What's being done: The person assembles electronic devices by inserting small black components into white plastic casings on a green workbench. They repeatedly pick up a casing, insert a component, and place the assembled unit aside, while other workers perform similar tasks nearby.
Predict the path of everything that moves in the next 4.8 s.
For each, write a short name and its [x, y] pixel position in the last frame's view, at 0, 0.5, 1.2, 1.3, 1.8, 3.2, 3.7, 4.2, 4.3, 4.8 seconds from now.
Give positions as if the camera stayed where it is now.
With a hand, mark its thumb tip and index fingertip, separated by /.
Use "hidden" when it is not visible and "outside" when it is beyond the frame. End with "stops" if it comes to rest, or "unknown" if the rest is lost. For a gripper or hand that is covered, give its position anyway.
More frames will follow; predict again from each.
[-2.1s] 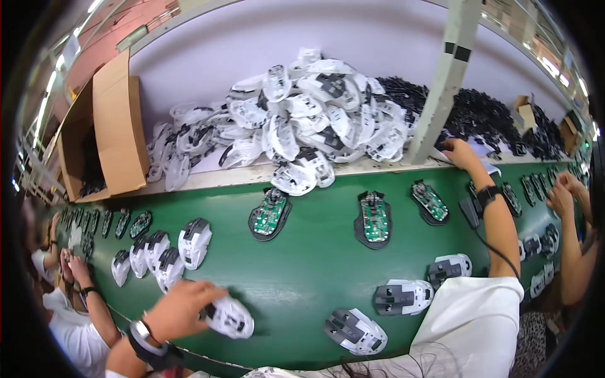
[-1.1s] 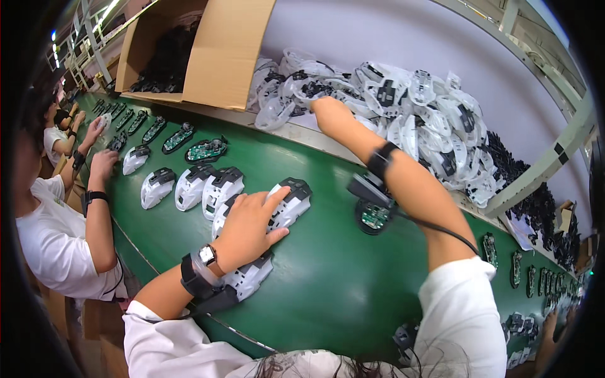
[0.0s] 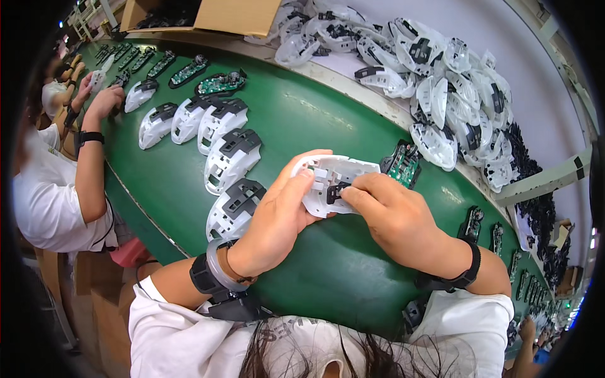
white mouse casing: [234, 208] [234, 208] [234, 208] [234, 208] [234, 208] [234, 208] [234, 208] [255, 202] [245, 201] [246, 202]
white mouse casing: [333, 184] [328, 198] [306, 211] [315, 216] [333, 228] [394, 232] [395, 241] [288, 239] [288, 239] [301, 237]
small black plastic insert: [337, 193] [327, 197] [335, 220] [337, 223] [357, 242] hidden hidden hidden hidden hidden
black side button piece: hidden hidden hidden hidden hidden [411, 241] [402, 250] hidden hidden hidden
left hand: [309, 167]/[332, 152] [326, 207]/[330, 165] [318, 215]/[321, 188] [322, 222]/[325, 188] [359, 229]/[369, 200] [401, 265]/[415, 216] [396, 272]/[413, 208] [271, 188]/[272, 166] [264, 187]/[263, 166] [301, 267]/[307, 224]
right hand: [361, 209]/[354, 192] [355, 212]/[344, 186] [325, 255]/[320, 229] [369, 285]/[365, 268] [507, 207]/[509, 202] [422, 247]/[429, 234] [406, 268]/[419, 224] [372, 114]/[371, 91] [345, 74]/[342, 67] [343, 94]/[354, 90]

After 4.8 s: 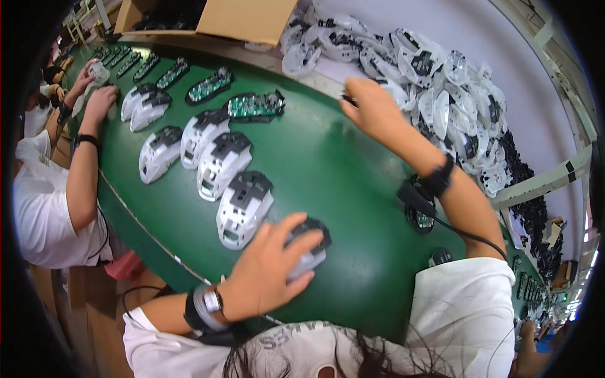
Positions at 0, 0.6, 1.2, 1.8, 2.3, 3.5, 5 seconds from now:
white mouse casing: [307, 248] [354, 233] [345, 202] [339, 190] [330, 193] [337, 270] hidden
black side button piece: [349, 99] [385, 218] [384, 208] [362, 209] [343, 210] hidden hidden
left hand: [308, 279]/[314, 234] [359, 212]/[362, 211] [339, 203]/[349, 204] [341, 220]/[349, 200] [332, 212]/[335, 201] [345, 246]/[359, 245] [370, 256]/[367, 261]
right hand: [345, 100]/[356, 96] [392, 222]/[390, 210] [384, 218]/[384, 202] [353, 219]/[373, 196] [354, 221]/[372, 200] [517, 206]/[520, 205] [529, 207]/[535, 212]

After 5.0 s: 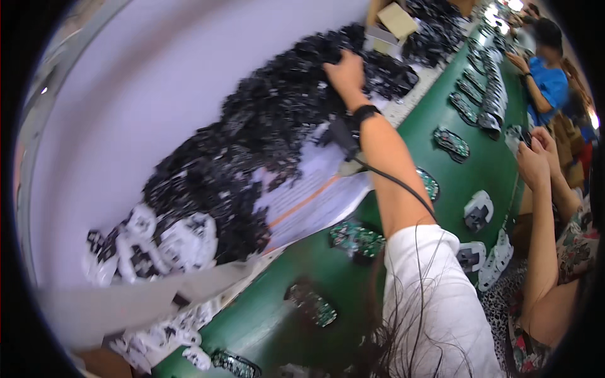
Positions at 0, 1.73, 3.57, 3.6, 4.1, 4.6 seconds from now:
handful of small black components: [340, 64] [145, 359] stops
right hand: [324, 68]/[339, 52] [130, 334]/[120, 323] outside outside outside outside

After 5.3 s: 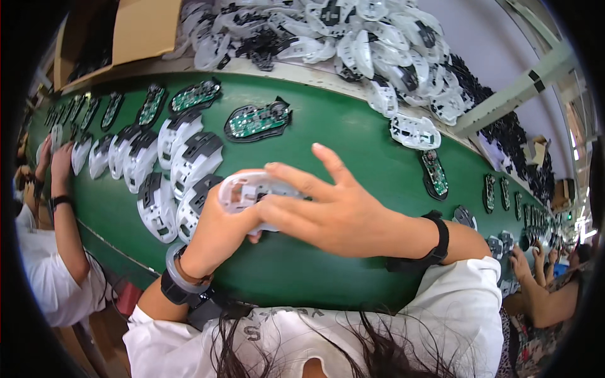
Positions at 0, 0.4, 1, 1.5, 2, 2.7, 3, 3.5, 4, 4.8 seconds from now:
white mouse casing: [260, 197] [269, 223] hidden hidden hidden hidden hidden hidden hidden hidden
white mouse casing: hidden hidden hidden [196, 196] [227, 175] [228, 199] [227, 199] [248, 218] [296, 214] [245, 187]
small black plastic insert: [285, 208] [285, 221] hidden hidden hidden hidden hidden hidden hidden hidden
small black plastic insert: hidden hidden hidden hidden [238, 178] [225, 197] hidden hidden hidden hidden
black side button piece: hidden hidden hidden hidden hidden hidden hidden hidden [474, 132] [273, 166]
left hand: [270, 203]/[273, 179] [259, 224]/[269, 194] [261, 236]/[250, 172] [213, 219]/[195, 181] [186, 168]/[229, 140] [234, 206]/[231, 169] [233, 217]/[234, 183] [232, 253]/[250, 192] [281, 235]/[285, 189] [257, 209]/[244, 160]
right hand: [289, 232]/[268, 214] [337, 242]/[326, 213] [452, 72]/[456, 62] [264, 76]/[272, 68] [256, 177]/[251, 159] [257, 215]/[240, 203] [244, 233]/[227, 226] [506, 122]/[506, 113] [479, 133]/[481, 133] [281, 174]/[267, 153]

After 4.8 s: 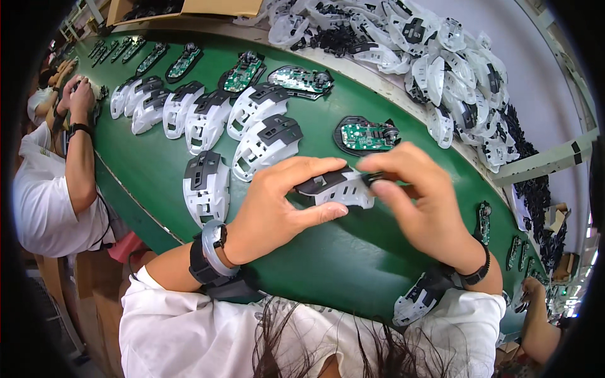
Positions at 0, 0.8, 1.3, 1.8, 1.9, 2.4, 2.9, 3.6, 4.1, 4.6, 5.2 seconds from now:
white mouse casing: [335, 189] [326, 183] [328, 194] [320, 203] [318, 202] [270, 158] hidden hidden hidden hidden hidden
white mouse casing: hidden hidden hidden hidden hidden hidden [236, 164] [366, 176] [358, 187] [340, 184] [332, 198]
black side button piece: [375, 179] [328, 193] [333, 198] [327, 209] [325, 207] hidden hidden hidden hidden hidden hidden
small black plastic insert: hidden hidden hidden hidden hidden hidden hidden [370, 179] [366, 187] [346, 180] hidden
left hand: [340, 213]/[341, 162] [330, 211]/[318, 138] [327, 211]/[310, 158] [329, 214]/[315, 166] [328, 220]/[313, 170] [275, 158]/[282, 133] [235, 204]/[250, 164] [371, 198]/[372, 137] [364, 199]/[368, 143] [338, 193]/[355, 149] [321, 211]/[333, 168]
right hand: [378, 188]/[376, 164] [340, 204]/[340, 160] [334, 225]/[338, 170] [337, 224]/[332, 175] [332, 230]/[331, 174] [372, 148]/[370, 109] [320, 43]/[320, 37] [392, 197]/[400, 181] [399, 209]/[400, 198] [380, 209]/[387, 187] [349, 266]/[339, 244]

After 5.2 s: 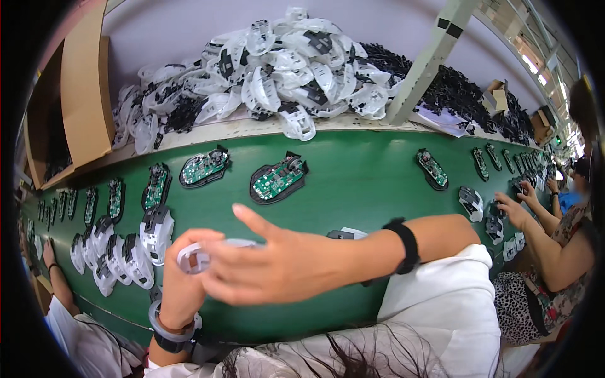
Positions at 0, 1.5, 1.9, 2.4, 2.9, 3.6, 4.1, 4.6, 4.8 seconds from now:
white mouse casing: [216, 256] [236, 255] [225, 257] [199, 265] [233, 297] [167, 318] [167, 318] [198, 320] [196, 313]
black side button piece: hidden [235, 260] [228, 259] [211, 279] hidden hidden hidden hidden hidden
left hand: [221, 264]/[213, 234] [253, 274]/[241, 227] [238, 283]/[214, 231] [218, 285]/[170, 241] [244, 315]/[232, 282] [148, 294]/[133, 266] [184, 337]/[165, 315] [208, 348]/[213, 314] [197, 335]/[200, 283]
right hand: [251, 290]/[229, 282] [278, 256]/[260, 253] [262, 260]/[251, 258] [237, 274]/[185, 237] [270, 278]/[225, 254] [302, 279]/[192, 329] [228, 270]/[194, 317] [234, 282]/[219, 264] [195, 180]/[193, 170]

